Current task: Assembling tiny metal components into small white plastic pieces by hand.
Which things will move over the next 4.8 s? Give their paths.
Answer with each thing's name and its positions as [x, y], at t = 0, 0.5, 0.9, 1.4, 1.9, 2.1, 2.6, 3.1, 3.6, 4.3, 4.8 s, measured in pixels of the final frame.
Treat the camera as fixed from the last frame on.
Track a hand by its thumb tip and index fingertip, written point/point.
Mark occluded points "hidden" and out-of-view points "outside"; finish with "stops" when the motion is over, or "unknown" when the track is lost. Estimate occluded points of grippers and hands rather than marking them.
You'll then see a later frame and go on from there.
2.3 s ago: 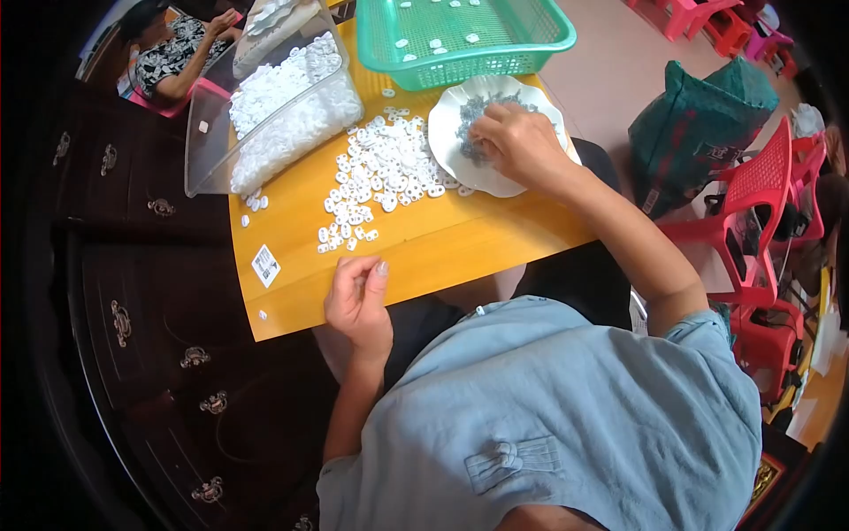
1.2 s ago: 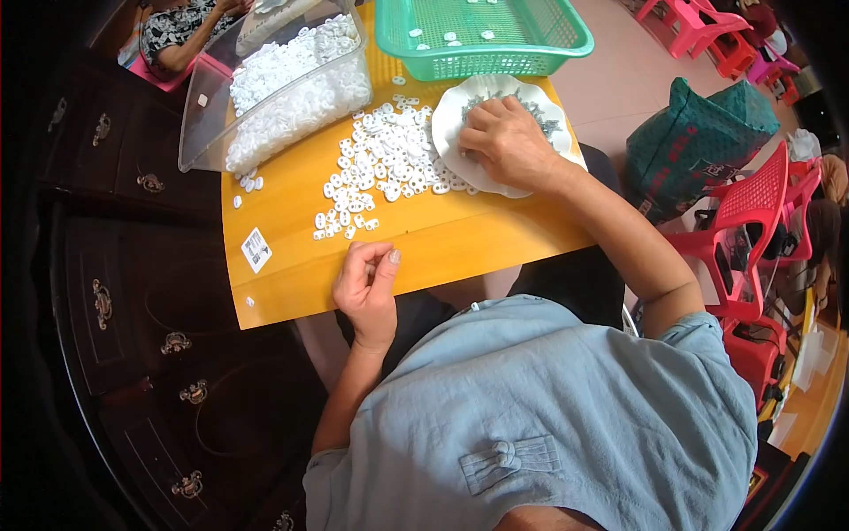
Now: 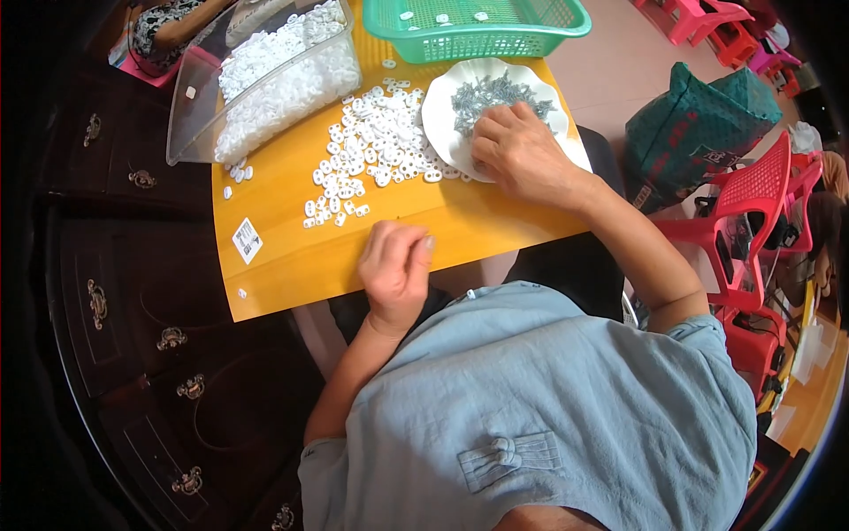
small white plastic insert: hidden hidden hidden hidden hidden hidden hidden [388, 215] [404, 211] [390, 210] [400, 215]
left hand: [421, 238]/[418, 234] [471, 217]/[470, 200] [468, 215]/[470, 198] [467, 210]/[469, 217] [423, 244]/[432, 250] [410, 248]/[418, 251] [364, 220]/[361, 212] [379, 217]/[380, 222] [401, 212]/[394, 214] [385, 212]/[388, 212] [401, 218]/[400, 217]
right hand: [490, 162]/[490, 156] [498, 188]/[501, 181] [499, 203]/[500, 191] [490, 208]/[483, 192] [448, 253]/[446, 238] [436, 249]/[433, 236] [421, 239]/[426, 230] [403, 203]/[404, 198] [407, 196]/[406, 189] [415, 199]/[414, 199] [415, 210]/[418, 207]

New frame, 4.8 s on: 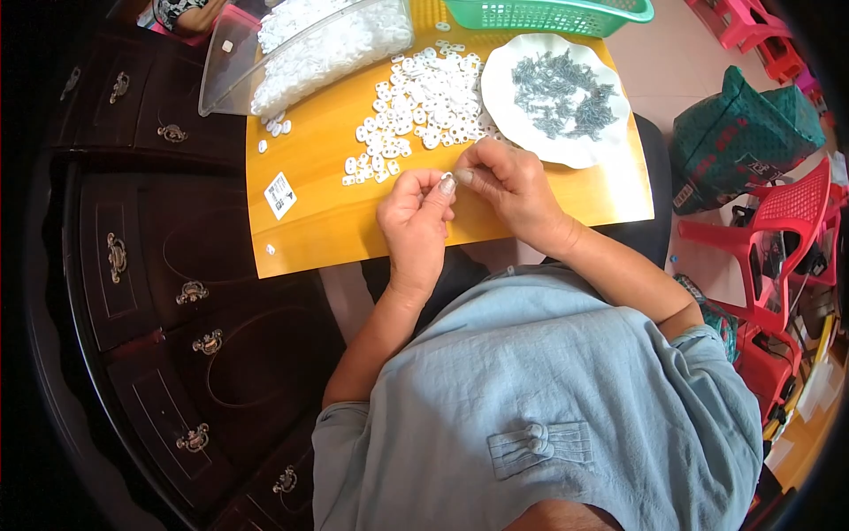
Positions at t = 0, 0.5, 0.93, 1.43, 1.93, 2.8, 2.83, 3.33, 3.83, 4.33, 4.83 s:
small white plastic insert: [447, 179] [436, 178] [428, 180] [413, 188] [416, 188] [418, 190] [419, 190] [418, 190] [442, 183] [455, 168] [459, 170]
left hand: [448, 182]/[447, 181] [434, 179]/[435, 182] [423, 180]/[425, 183] [405, 189]/[410, 190] [409, 190]/[414, 192] [411, 192]/[415, 192] [412, 192]/[415, 191] [412, 193]/[416, 193] [433, 187]/[437, 185] [447, 168]/[449, 171] [453, 171]/[454, 173]
right hand: [463, 176]/[467, 173] [459, 180]/[457, 172] [474, 170]/[474, 161] [480, 201]/[470, 186] [485, 199]/[471, 187] [501, 236]/[482, 204] [505, 238]/[485, 206] [518, 243]/[507, 228] [478, 186]/[483, 180] [478, 166]/[471, 165] [481, 168]/[466, 159]

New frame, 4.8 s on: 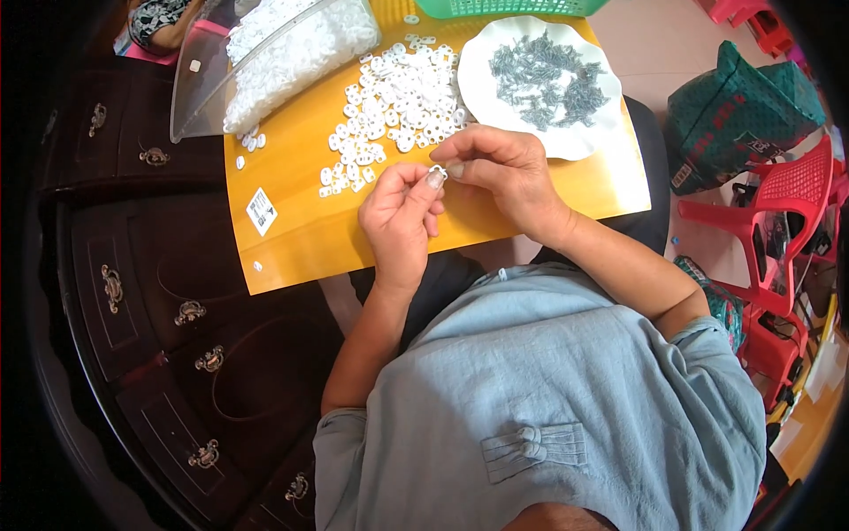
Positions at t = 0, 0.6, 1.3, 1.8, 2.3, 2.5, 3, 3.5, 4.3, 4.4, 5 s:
small white plastic insert: [438, 173] [439, 181] [432, 173] [395, 182] [372, 204] [365, 201] [364, 132] [391, 135] [428, 158] stops
left hand: [431, 175]/[432, 176] [438, 175]/[438, 181] [428, 176]/[429, 180] [389, 186]/[396, 183] [362, 209]/[369, 206] [357, 209]/[363, 204] [351, 142]/[367, 137] [377, 140]/[387, 137] [420, 163]/[425, 160] stops
right hand: [460, 169]/[443, 161] [459, 174]/[443, 171] [463, 169]/[454, 160] [493, 198]/[475, 184] [450, 208]/[448, 194] [446, 201]/[444, 188] [410, 220]/[388, 196] [417, 195]/[414, 186] [449, 152]/[440, 147] [452, 149]/[443, 146] [461, 147]/[452, 142]

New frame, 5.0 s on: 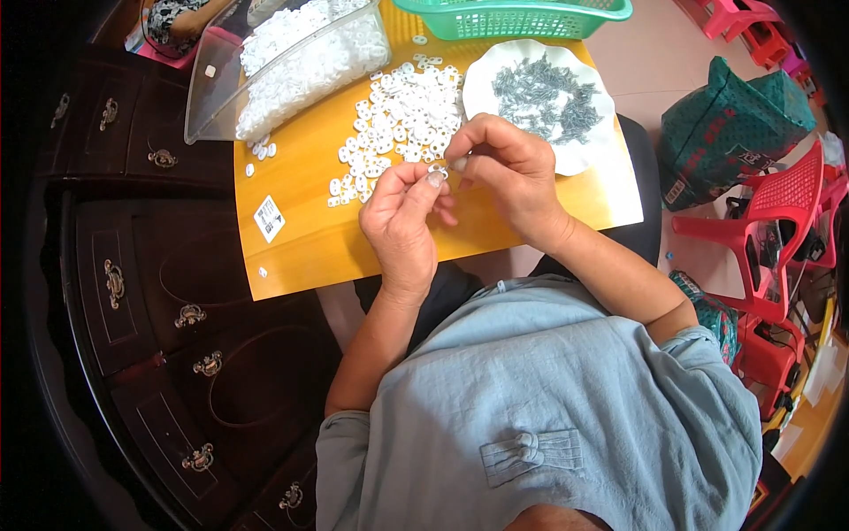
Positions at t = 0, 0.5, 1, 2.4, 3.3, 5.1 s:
small white plastic insert: [438, 173] [437, 172] [438, 172] [424, 183] [429, 186] [387, 217]
tiny metal spring: [447, 166] [444, 170] [447, 166] [432, 180] [435, 183] [391, 215]
left hand: [429, 176]/[434, 175] [430, 175]/[432, 171] [430, 176]/[434, 174] [419, 187]/[420, 188] [422, 188]/[425, 189] [384, 219]/[388, 223]
right hand: [465, 161]/[456, 157] [465, 168]/[456, 161] [472, 166]/[459, 156] [446, 182]/[441, 176] [449, 185]/[438, 179] [398, 208]/[406, 207]

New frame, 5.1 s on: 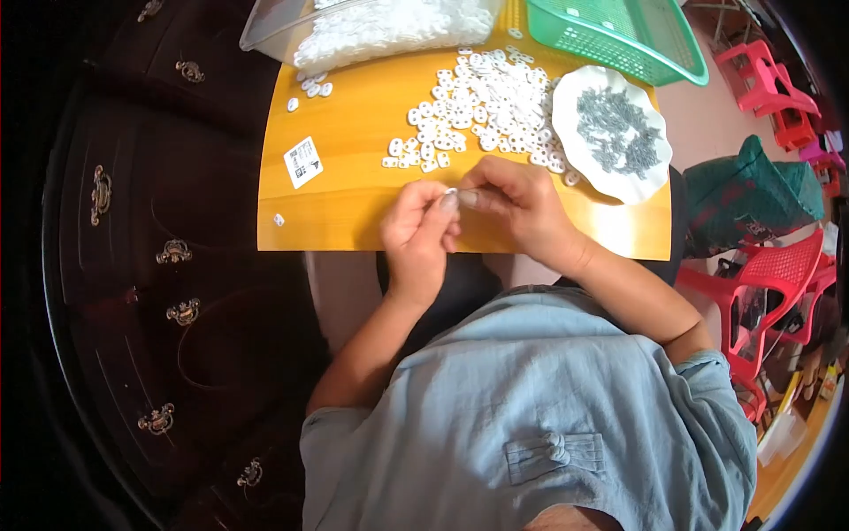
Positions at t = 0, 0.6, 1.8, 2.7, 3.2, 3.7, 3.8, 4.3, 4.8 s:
small white plastic insert: [451, 194] [395, 190] [470, 151] [509, 182] [518, 190] [512, 179] [511, 177] [521, 214] [537, 218]
white oval plastic shell: hidden hidden [490, 142] [515, 171] [527, 183] [519, 171] [518, 169] [522, 204] [537, 209]
tiny metal spring: [458, 192] [403, 184] [479, 146] hidden hidden hidden hidden hidden hidden
left hand: [448, 195]/[451, 200] [389, 191]/[395, 195] [464, 152]/[466, 155] [516, 193]/[508, 158] [532, 198]/[512, 165] [521, 180]/[512, 161] [522, 182]/[512, 161] [535, 227]/[531, 195] [545, 228]/[542, 200]
right hand: [469, 188]/[475, 189] [417, 147]/[405, 132] [502, 146]/[502, 151] [527, 163]/[517, 177] [540, 174]/[529, 193] [527, 168]/[524, 191] [529, 166]/[524, 190] [536, 198]/[531, 213] [551, 200]/[542, 217]

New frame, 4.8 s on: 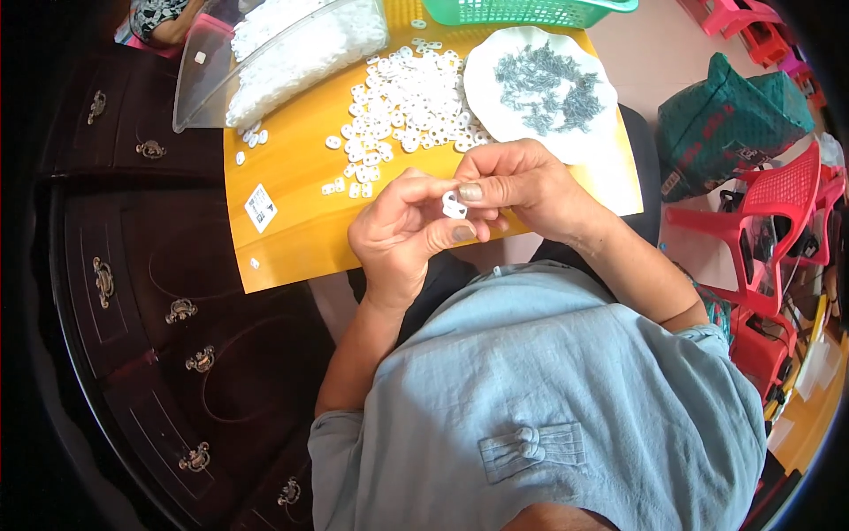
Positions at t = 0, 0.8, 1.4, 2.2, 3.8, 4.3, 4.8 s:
small white plastic insert: [454, 211] [455, 218] [443, 180] [426, 181] [433, 177] [436, 174] [442, 193]
white oval plastic shell: [454, 200] [457, 210] [449, 166] [445, 167] [439, 168] [444, 164] [445, 181]
left hand: [465, 218]/[454, 191] [479, 225]/[457, 200] [444, 183]/[442, 181] [418, 185]/[423, 187] [428, 178]/[432, 183] [428, 181]/[431, 180] [449, 199]/[442, 169]
right hand: [464, 189]/[464, 206] [469, 200]/[468, 216] [459, 168]/[459, 177] [452, 163]/[454, 173] [448, 162]/[452, 174] [454, 158]/[454, 171] [456, 173]/[456, 189]

